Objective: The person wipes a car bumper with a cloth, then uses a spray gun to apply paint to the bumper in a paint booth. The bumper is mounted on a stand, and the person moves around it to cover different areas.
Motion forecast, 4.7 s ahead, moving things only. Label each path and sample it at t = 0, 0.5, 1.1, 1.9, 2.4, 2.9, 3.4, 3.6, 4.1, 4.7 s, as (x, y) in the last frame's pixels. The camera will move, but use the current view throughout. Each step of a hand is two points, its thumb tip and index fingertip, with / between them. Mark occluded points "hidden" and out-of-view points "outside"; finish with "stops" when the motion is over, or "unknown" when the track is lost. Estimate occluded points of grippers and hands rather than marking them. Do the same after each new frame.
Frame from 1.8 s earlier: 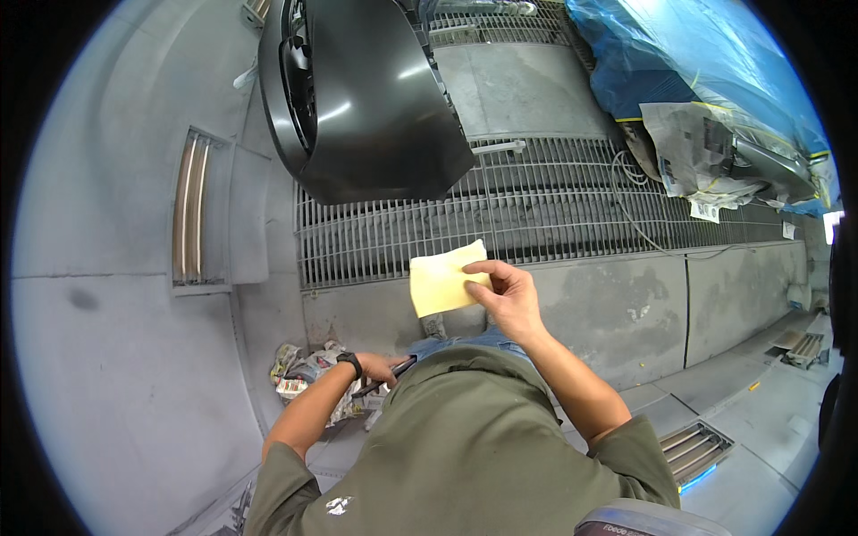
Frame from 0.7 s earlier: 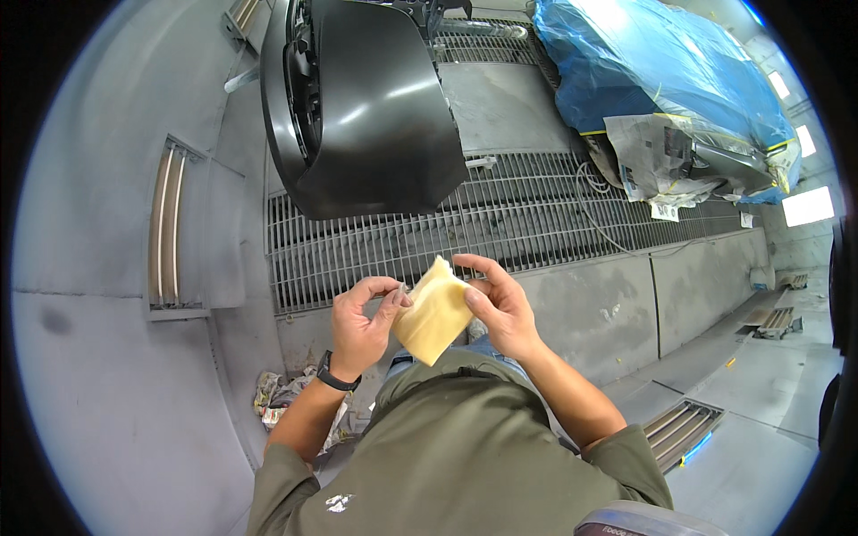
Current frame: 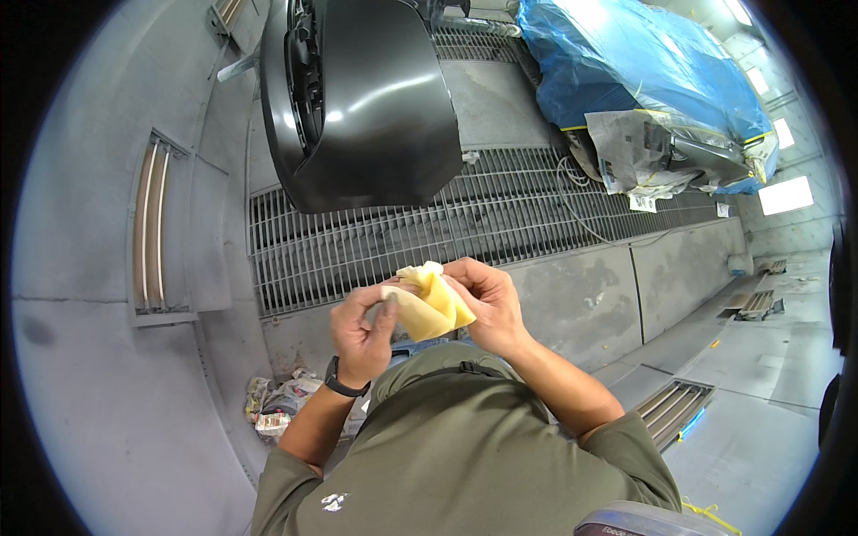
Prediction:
yellow tack cloth: (428, 303) (346, 266) (349, 262) (373, 272) (384, 259) (368, 287) (421, 247) (413, 201) (475, 84) (378, 29)
left hand: (386, 299)/(392, 289) (274, 269)/(284, 222) (300, 253)/(317, 251) (260, 261)/(258, 258) (348, 271)/(354, 238) (324, 274)/(320, 248) (387, 268)/(383, 262) (419, 255)/(415, 224) (408, 240)/(383, 207) (436, 212)/(408, 206)
right hand: (443, 281)/(433, 281) (428, 328)/(423, 312) (413, 267)/(431, 231) (458, 214)/(442, 236) (495, 149)/(419, 171) (428, 266)/(427, 220) (461, 219)/(455, 202) (432, 247)/(449, 183) (471, 96)/(466, 83) (373, 59)/(350, 39)

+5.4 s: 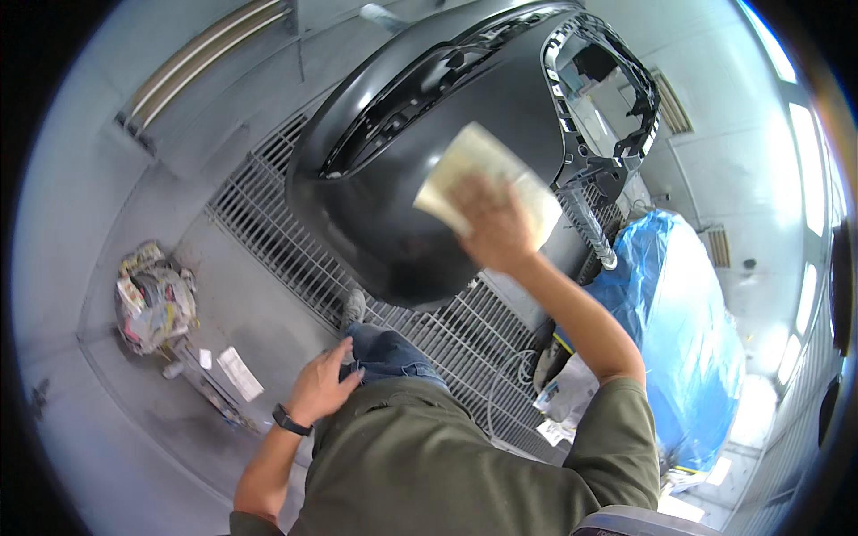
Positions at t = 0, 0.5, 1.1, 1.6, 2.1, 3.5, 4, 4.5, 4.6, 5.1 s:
yellow tack cloth: (487, 192) (439, 222) (434, 250) (321, 176) (417, 277) (686, 210) (694, 211) (679, 132) (671, 111) (608, 45)
left hand: (359, 373)/(347, 339) (361, 428)/(344, 404) (352, 419)/(332, 402) (371, 424)/(351, 413) (369, 421)/(349, 406) (420, 338)/(409, 332) (504, 296)/(493, 302) (555, 200)/(541, 208) (558, 189)/(547, 198) (592, 199)/(583, 205)
right hand: (459, 237)/(451, 191) (420, 261)/(403, 227) (442, 290)/(414, 278) (315, 212)/(303, 198) (422, 309)/(402, 296) (706, 212)/(702, 194) (705, 216)/(701, 200) (691, 131)/(680, 123) (681, 109)/(671, 105) (614, 41)/(600, 33)

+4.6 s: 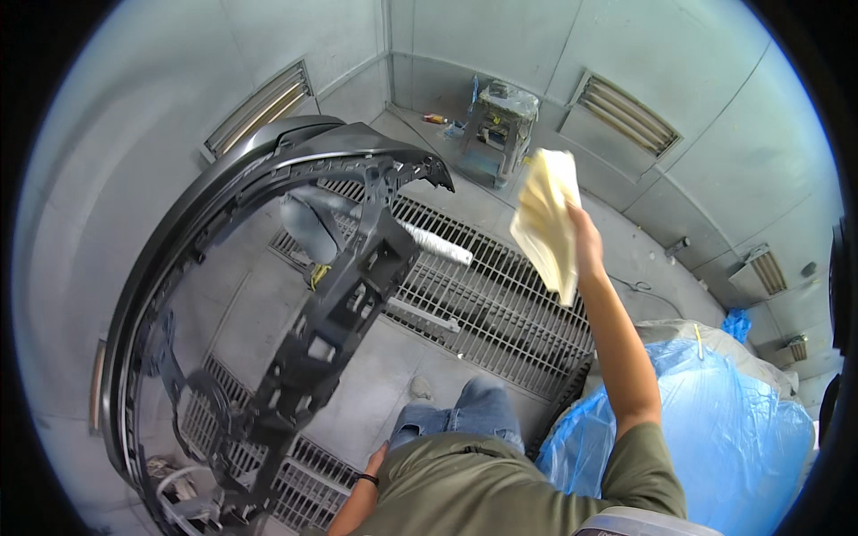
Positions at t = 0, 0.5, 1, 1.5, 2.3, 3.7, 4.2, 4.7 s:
yellow tack cloth: (547, 222) (362, 171) (420, 172) (360, 158) (357, 150) (345, 165) (342, 520) outside
left hand: (388, 441)/(391, 443) (443, 441)/(438, 445) (507, 428)/(500, 431) (498, 421)/(493, 423) (548, 395)/(546, 403) (500, 426)/(495, 422) (428, 475)/(411, 465) outside
right hand: (570, 202)/(549, 200) (346, 167)/(331, 166) (408, 157)/(404, 158) (349, 157)/(332, 158) (347, 138)/(340, 141) (340, 143)/(333, 164) (298, 477)/(312, 524) outside

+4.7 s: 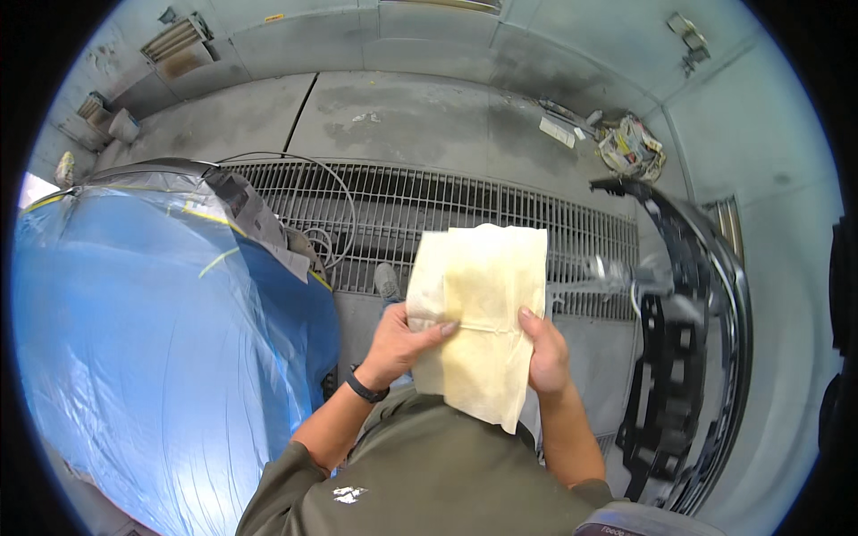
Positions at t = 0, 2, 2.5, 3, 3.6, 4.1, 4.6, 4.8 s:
yellow tack cloth: (479, 319) (138, 84) (83, 153) (87, 191) (70, 199) (57, 201) stops
left hand: (452, 329)/(456, 313) (147, 113)/(148, 116) (167, 139)/(171, 141) (204, 73)/(208, 73) (176, 118)/(179, 120) (161, 118)/(166, 119) (134, 132)/(136, 132) (135, 132)/(137, 133)
right hand: (522, 311)/(489, 301) (140, 76)/(137, 88) (91, 146)/(80, 155) (94, 183)/(84, 194) (76, 197)/(69, 200) (57, 208)/(54, 207) stops

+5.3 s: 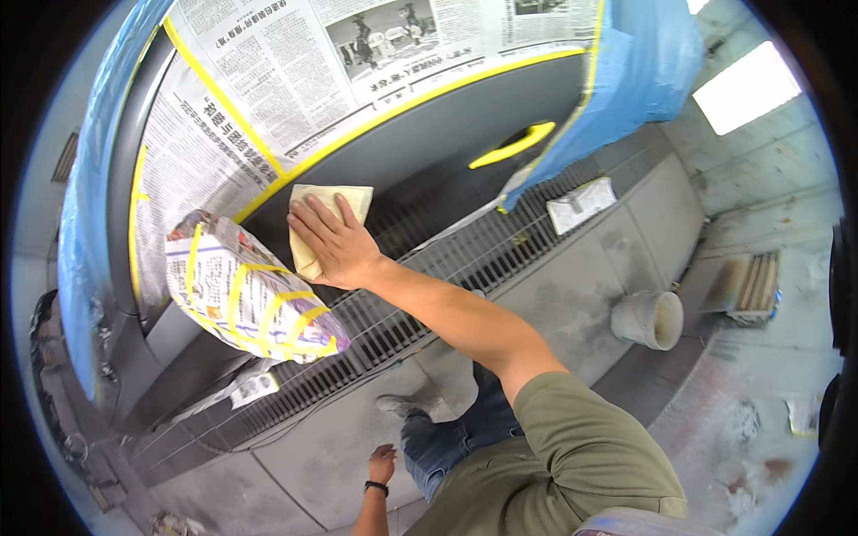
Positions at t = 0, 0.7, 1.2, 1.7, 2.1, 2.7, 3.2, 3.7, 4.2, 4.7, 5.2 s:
yellow tack cloth: (327, 225) (451, 185) (493, 157) (478, 161) (400, 207) (315, 241) (431, 188) (283, 256) (234, 307) (304, 298) (456, 208)
left hand: (392, 452)/(392, 447) (444, 385)/(442, 380) (437, 355)/(429, 349) (447, 355)/(437, 348) (456, 359)/(445, 351) (454, 355)/(446, 349) (456, 360)/(450, 355) (455, 358)/(451, 354) (460, 366)/(453, 359) (477, 374)/(465, 365) (470, 372)/(462, 361)
right hand: (310, 270)/(302, 206) (419, 209)/(438, 172) (450, 171)/(485, 144) (446, 182)/(466, 154) (398, 220)/(374, 213) (329, 246)/(292, 264) (435, 197)/(408, 203) (314, 264)/(274, 277) (260, 304)/(231, 325) (328, 294)/(306, 302) (469, 209)/(449, 216)

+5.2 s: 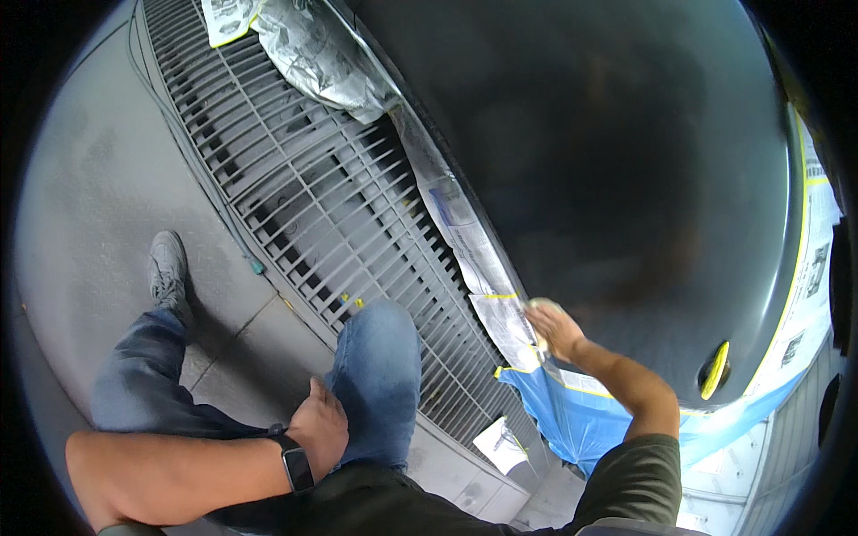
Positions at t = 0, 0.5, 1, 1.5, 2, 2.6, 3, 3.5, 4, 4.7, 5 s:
yellow tack cloth: (543, 323) (508, 83) (573, 367) (593, 182) (666, 260) (651, 371) (524, 350) (585, 300) (751, 310) outside hidden
left hand: (327, 440)/(331, 411) (316, 446)/(332, 409) (310, 412)/(308, 396) (308, 395)/(304, 373) (298, 376)/(300, 347) (287, 354)/(287, 327) (290, 388)/(291, 360) (298, 385)/(300, 356) (319, 371)/(325, 343) (335, 378)/(334, 355) (291, 369)/(286, 352)
right hand: (544, 339)/(527, 315) (492, 134)/(476, 85) (557, 378)/(557, 349) (555, 193)/(595, 167) (627, 247)/(678, 252) (655, 351)/(663, 379) (542, 351)/(533, 332) (589, 286)/(603, 304) (738, 266)/(768, 286) unknown

